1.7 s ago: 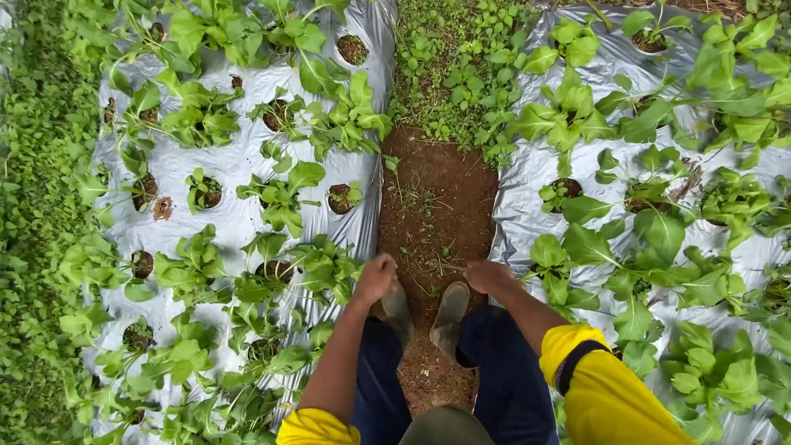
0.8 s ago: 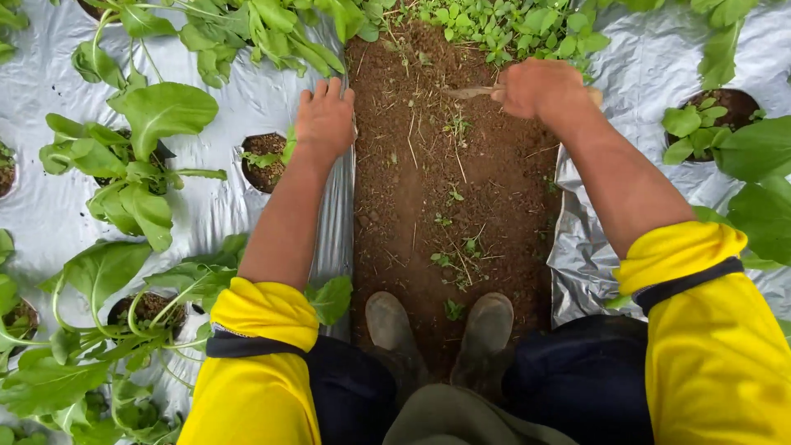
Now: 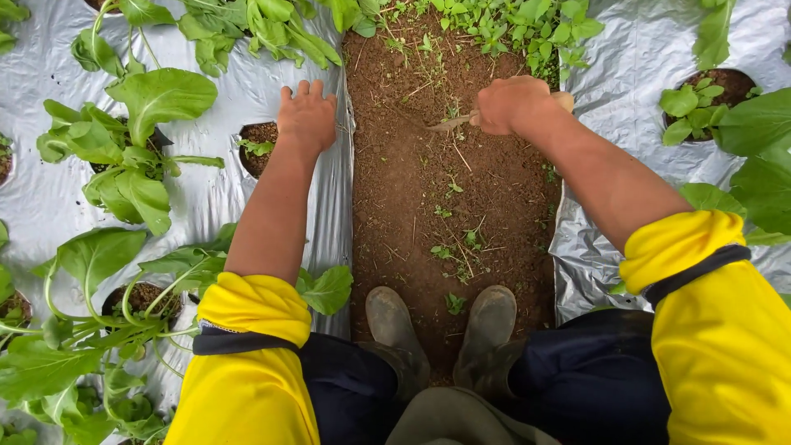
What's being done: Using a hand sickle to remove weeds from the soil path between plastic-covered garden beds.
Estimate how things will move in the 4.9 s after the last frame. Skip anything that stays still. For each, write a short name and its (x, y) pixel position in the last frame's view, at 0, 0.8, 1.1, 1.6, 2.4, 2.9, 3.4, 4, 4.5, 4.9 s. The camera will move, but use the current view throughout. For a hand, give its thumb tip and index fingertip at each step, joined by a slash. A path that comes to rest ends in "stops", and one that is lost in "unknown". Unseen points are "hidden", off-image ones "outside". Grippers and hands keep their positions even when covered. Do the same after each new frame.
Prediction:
hand sickle with wooden handle: (470, 119) (511, 128) (484, 249) (500, 195) (555, 124) (553, 147) (540, 175) (541, 101) (518, 189) (508, 194)
small bunch of weed sprigs: (462, 251) (462, 251) (462, 251) (462, 251) (478, 185) (446, 146) (411, 106) (407, 110) (400, 112) (400, 111)
left hand: (325, 117)/(328, 104) (339, 119)/(345, 103) (340, 118)/(345, 103) (346, 120)/(353, 102) (436, 208)/(477, 206) (446, 213)/(443, 215) (395, 160)/(416, 112) (385, 150)/(392, 130) (425, 140)/(431, 132) (391, 142)/(396, 134)
right hand: (478, 125)/(504, 129) (517, 132)/(545, 131) (491, 256)/(510, 249) (512, 194)/(537, 191) (578, 158)/(579, 145) (577, 167)/(577, 160) (548, 175)/(558, 194) (545, 137)/(548, 130) (512, 213)/(518, 217) (504, 221)/(509, 228)

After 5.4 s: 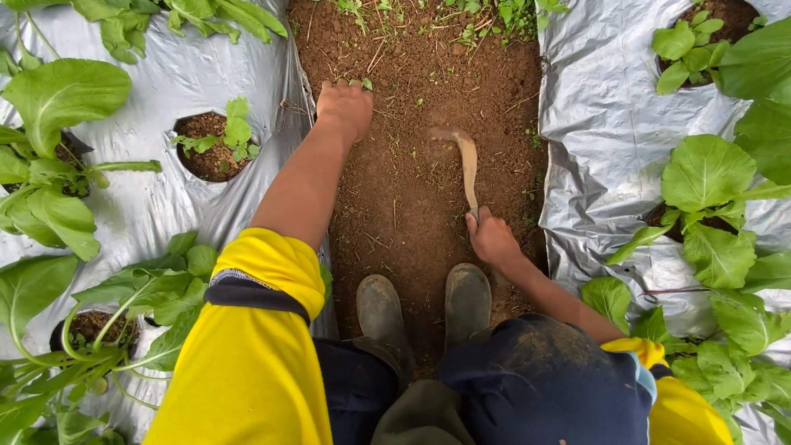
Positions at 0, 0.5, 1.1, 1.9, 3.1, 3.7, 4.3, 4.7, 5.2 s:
hand sickle with wooden handle: (470, 183) (464, 206) (484, 186) (479, 176) (444, 99) (522, 90) (546, 93) (530, 84) (528, 111)
left hand: (355, 121)/(365, 96) (345, 123)/(350, 104) (340, 125)/(348, 97) (329, 104)/(324, 68) (305, 97)/(300, 81) (341, 94)/(336, 71) (343, 97)/(338, 79) (352, 101)/(350, 83) (370, 106)/(371, 86)
right hand: (468, 213)/(476, 224) (471, 237)/(482, 246) (484, 219)/(495, 227) (478, 183)/(513, 187) (454, 102)/(471, 116) (529, 89)/(567, 79) (568, 87)/(594, 74) (555, 80)/(577, 80) (541, 137)/(556, 118)

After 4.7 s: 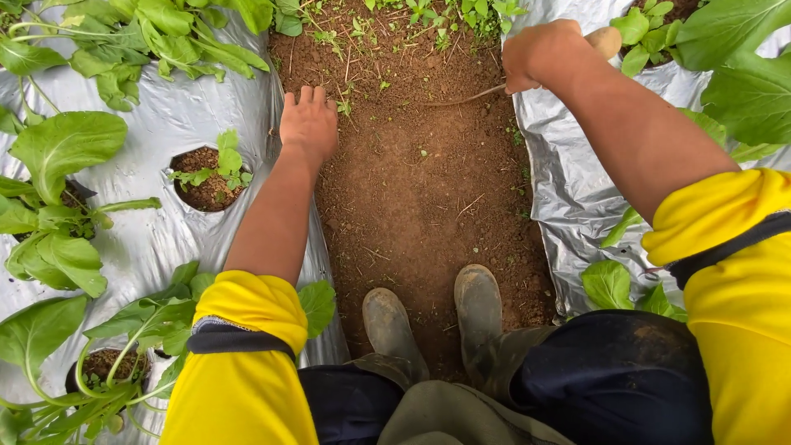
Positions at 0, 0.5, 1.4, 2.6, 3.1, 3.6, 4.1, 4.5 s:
hand sickle with wooden handle: (492, 90) (492, 115) (538, 136) (437, 14) (420, 82) (439, 84) (447, 111) (440, 119)
left hand: (329, 126)/(327, 111) (347, 129)/(347, 111) (375, 128)/(375, 106) outside outside outside (437, 13)/outside (428, 13)/(428, 8)
right hand: (514, 84)/(534, 81) (508, 138)/(520, 118) (575, 185)/(569, 171) (442, 40)/(452, 41) (402, 128)/(409, 142) (408, 129)/(409, 143) (402, 145)/(401, 157) (394, 157)/(393, 169)

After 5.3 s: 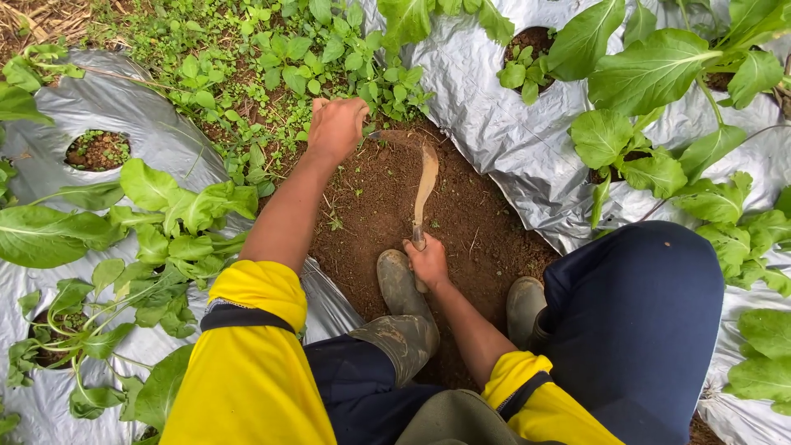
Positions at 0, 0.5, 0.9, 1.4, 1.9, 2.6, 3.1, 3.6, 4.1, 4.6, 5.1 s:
hand sickle with wooden handle: (423, 195) (421, 196) (419, 195) (418, 194) (418, 197) (416, 197) (417, 198) (413, 199) (454, 180) (455, 161) (445, 142)
left hand: (367, 114)/(364, 125) (383, 145)/(379, 138) (383, 138)/(376, 138) (384, 122)/(376, 130) (387, 132)/(383, 127) (386, 139)/(380, 134) (373, 105)/(367, 121) (382, 146)/(381, 143) (387, 145)/(392, 128) (395, 132)/(415, 109) (385, 137)/(387, 139)
right hand: (406, 245)/(410, 253) (404, 246)/(407, 254) (402, 245)/(405, 254) (401, 242)/(404, 252) (401, 245)/(405, 254) (399, 247)/(404, 256) (401, 247)/(405, 256) (398, 248)/(403, 257) (442, 220)/(448, 217) (452, 191)/(462, 189) (452, 178)/(461, 171)

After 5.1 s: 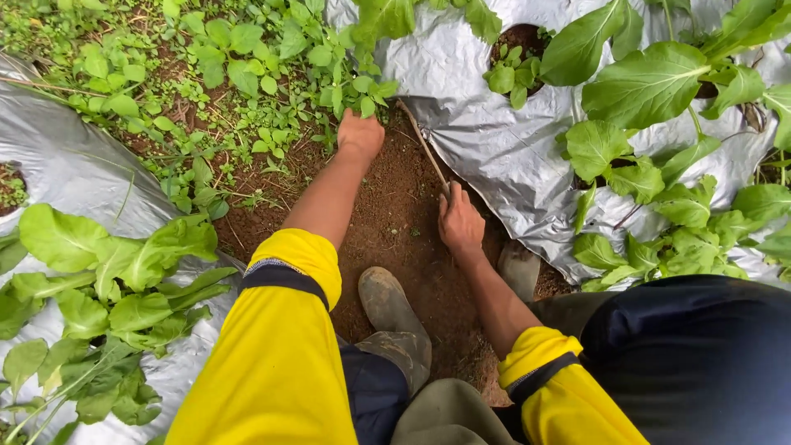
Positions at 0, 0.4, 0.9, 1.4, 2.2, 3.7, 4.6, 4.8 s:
hand sickle with wooden handle: (433, 158) (435, 160) (430, 158) (424, 154) (425, 193) (420, 197) (412, 168) (404, 172)
left hand: (360, 147)/(362, 149) (364, 145)/(363, 150) (363, 145)/(362, 151) (366, 146)/(364, 151) (350, 143)/(358, 131) (355, 142)/(389, 115) (339, 152)/(341, 152) (335, 152)/(339, 152)
right hand: (442, 197)/(450, 189) (438, 199)/(447, 193) (434, 197)/(440, 192) (428, 193)/(434, 189) (425, 228)/(431, 224) (417, 227)/(422, 228) (404, 201)/(408, 207) (395, 204)/(400, 212)

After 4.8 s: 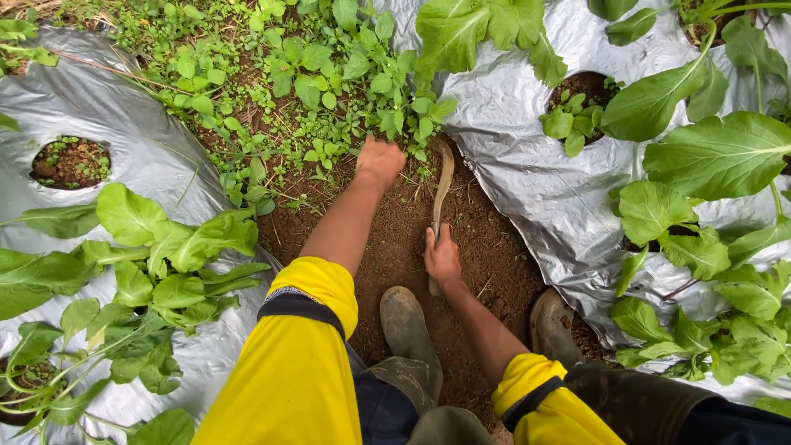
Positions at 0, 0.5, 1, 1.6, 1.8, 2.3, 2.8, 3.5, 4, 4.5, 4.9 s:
hand sickle with wooden handle: (440, 200) (431, 222) (457, 208) (450, 198) (455, 210) (439, 163) (445, 172) (440, 188) (435, 160) (437, 161) (456, 194)
left hand: (377, 172)/(380, 172) (372, 164)/(376, 165) (405, 164)/(436, 149) (406, 144)/(405, 146) (406, 147)/(410, 141) (380, 143)/(385, 138) (391, 148)/(394, 148) (380, 156)/(386, 150) (342, 178)/(348, 169) (353, 173)/(369, 151) (358, 174)/(375, 151)
right hand: (427, 231)/(431, 239) (423, 254)/(429, 262) (444, 244)/(452, 247) (445, 234)/(451, 236) (447, 243)/(455, 246) (439, 196)/(446, 194) (448, 213)/(456, 210) (434, 231)/(444, 228) (434, 199)/(442, 196) (450, 208)/(458, 204) (462, 235)/(472, 230)

